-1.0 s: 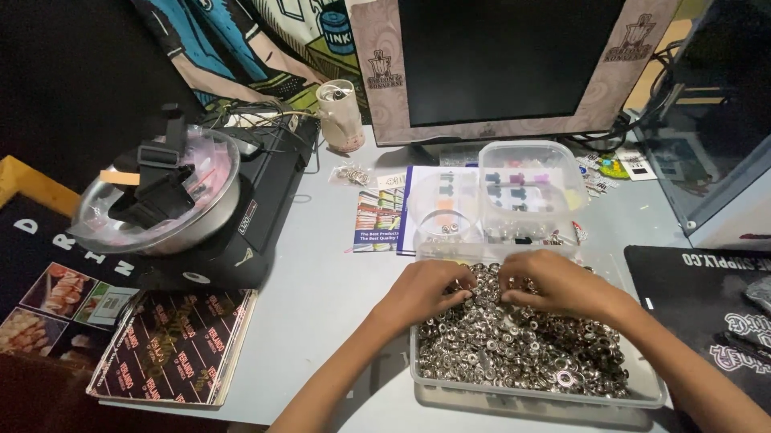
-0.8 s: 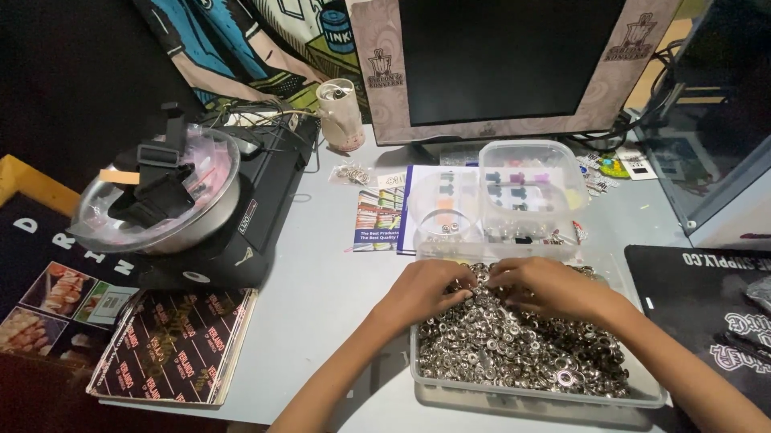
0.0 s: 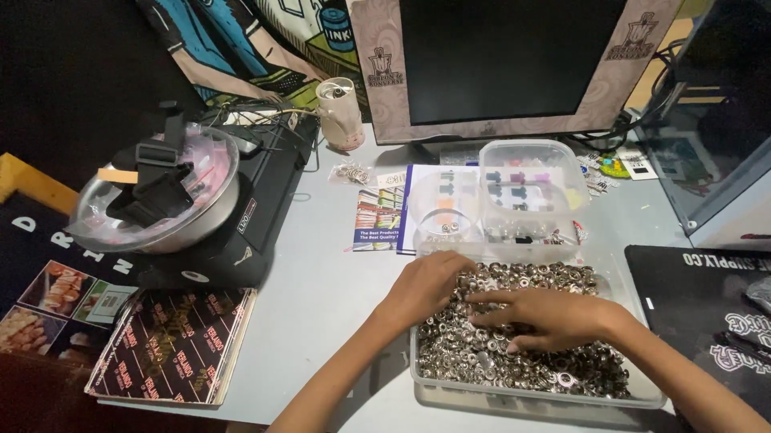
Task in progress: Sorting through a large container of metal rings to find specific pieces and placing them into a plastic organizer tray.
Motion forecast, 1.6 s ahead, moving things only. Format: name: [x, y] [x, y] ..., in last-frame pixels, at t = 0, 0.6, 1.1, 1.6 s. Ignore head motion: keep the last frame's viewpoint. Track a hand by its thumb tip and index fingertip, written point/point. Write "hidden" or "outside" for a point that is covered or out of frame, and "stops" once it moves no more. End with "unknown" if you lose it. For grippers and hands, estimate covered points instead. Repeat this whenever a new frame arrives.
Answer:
right hand: [499, 346]/[470, 322] [498, 374]/[454, 373] [540, 288]/[516, 285] [518, 281]/[495, 257]

